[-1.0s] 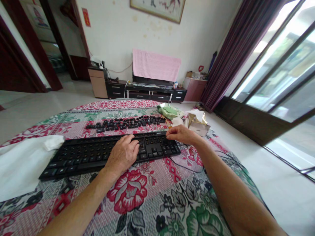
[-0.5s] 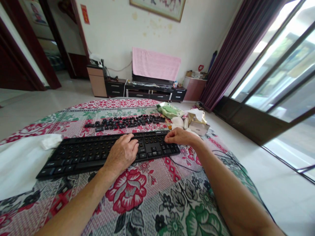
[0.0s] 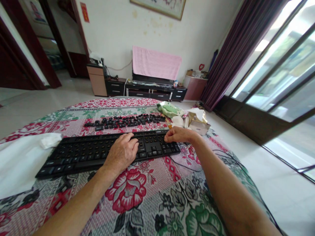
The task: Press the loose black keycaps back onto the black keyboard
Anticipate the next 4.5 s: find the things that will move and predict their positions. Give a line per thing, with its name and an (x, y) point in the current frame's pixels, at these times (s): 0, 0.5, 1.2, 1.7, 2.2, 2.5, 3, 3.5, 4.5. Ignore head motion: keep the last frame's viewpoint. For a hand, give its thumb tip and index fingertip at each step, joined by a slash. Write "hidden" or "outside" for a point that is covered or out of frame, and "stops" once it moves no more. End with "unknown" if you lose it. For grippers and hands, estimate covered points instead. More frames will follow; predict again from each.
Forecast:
black keyboard: (112, 152) (112, 152) (112, 152) (112, 152) (112, 152) (112, 152) (112, 152) (115, 151) (115, 146)
black keycap: hidden hidden hidden (160, 121) (161, 124) (147, 135) (138, 134) (156, 122) (162, 129)
left hand: (138, 144)/(138, 141) (138, 144)/(139, 140) (138, 144)/(138, 141) (137, 144)/(138, 141) (137, 144)/(139, 140) (139, 140)/(144, 132) (135, 138)/(138, 136) (147, 163)/(146, 141) (151, 152)/(151, 139)

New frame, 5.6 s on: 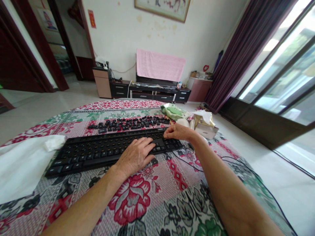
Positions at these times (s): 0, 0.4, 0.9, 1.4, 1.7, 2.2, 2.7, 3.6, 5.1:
black keycap: hidden hidden hidden hidden hidden hidden (159, 123) (161, 125) (157, 135)
left hand: (154, 156)/(156, 145) (154, 157)/(156, 145) (153, 156)/(156, 145) (153, 156)/(156, 145) (153, 156)/(156, 146) (132, 137)/(133, 136) (133, 138)/(134, 138) stops
right hand: (166, 137)/(165, 139) (166, 139)/(166, 140) (166, 138)/(165, 140) (166, 139)/(166, 139) (166, 136)/(167, 139) (162, 124)/(161, 122) (160, 125)/(159, 123) (163, 126)/(163, 126) (163, 135)/(158, 137)

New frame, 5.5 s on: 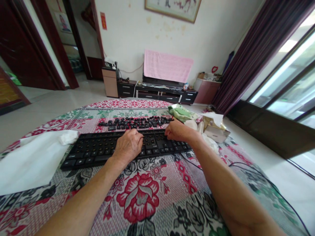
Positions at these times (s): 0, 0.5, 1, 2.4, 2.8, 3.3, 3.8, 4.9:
black keycap: hidden hidden hidden (164, 122) (158, 123) (146, 132) (146, 134) (163, 136)
left hand: (142, 138)/(142, 139) (142, 138)/(143, 138) (142, 138)/(143, 139) (143, 138)/(143, 139) (143, 135)/(143, 133) (145, 135)/(145, 133) stops
right hand: (170, 136)/(166, 136) (169, 137)/(165, 137) (168, 137)/(168, 138) (167, 123)/(164, 124) (161, 124)/(159, 124) (151, 134)/(147, 134) (151, 136)/(146, 133) (166, 139)/(165, 138)

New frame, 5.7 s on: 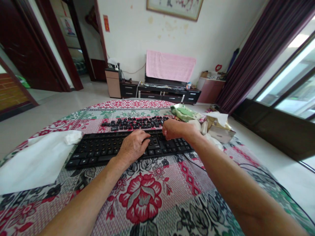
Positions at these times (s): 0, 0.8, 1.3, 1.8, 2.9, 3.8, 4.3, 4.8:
left hand: (150, 140)/(152, 137) (159, 142)/(166, 137) (158, 142)/(166, 137) (159, 141)/(166, 136) (158, 140)/(164, 136) (158, 142)/(162, 140) (157, 141)/(163, 140) (155, 137)/(161, 136)
right hand: (170, 137)/(166, 137) (170, 138)/(166, 138) (169, 138)/(166, 140) (169, 138)/(167, 140) (168, 139)/(167, 140) (169, 139)/(166, 140) (168, 135)/(167, 139) (163, 125)/(165, 126)

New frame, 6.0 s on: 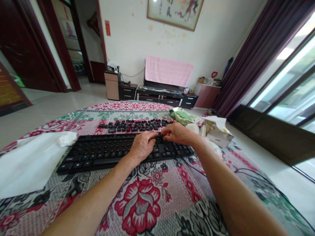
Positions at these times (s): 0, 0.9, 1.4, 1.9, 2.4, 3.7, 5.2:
black keycap: (160, 133) (158, 136) (157, 136) (158, 138) (161, 141) hidden hidden
left hand: (154, 140)/(159, 135) (158, 139)/(158, 140) (154, 137)/(156, 140) (153, 138)/(157, 138) (155, 144)/(163, 143) (143, 133)/(150, 132) (141, 133)/(146, 132)
right hand: (167, 138)/(163, 139) (164, 138)/(159, 139) (164, 137)/(158, 138) (164, 142)/(160, 142) (164, 142)/(161, 143) (158, 126)/(161, 127) (156, 130)/(159, 131)

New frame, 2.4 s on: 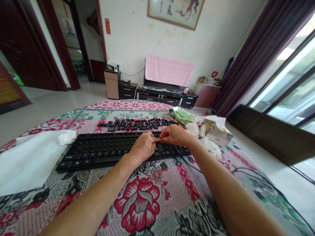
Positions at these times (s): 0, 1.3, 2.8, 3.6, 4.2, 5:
black keycap: hidden hidden (155, 128) (153, 129) (151, 136) (154, 138)
left hand: (154, 143)/(163, 142) (143, 132)/(149, 131) (141, 132)/(146, 131) (154, 136)/(152, 123) (149, 135)/(152, 138) (153, 135)/(153, 134)
right hand: (164, 141)/(161, 142) (158, 125)/(161, 126) (156, 129)/(159, 131) (155, 130)/(159, 134) (155, 141)/(154, 142) (159, 142)/(153, 139)

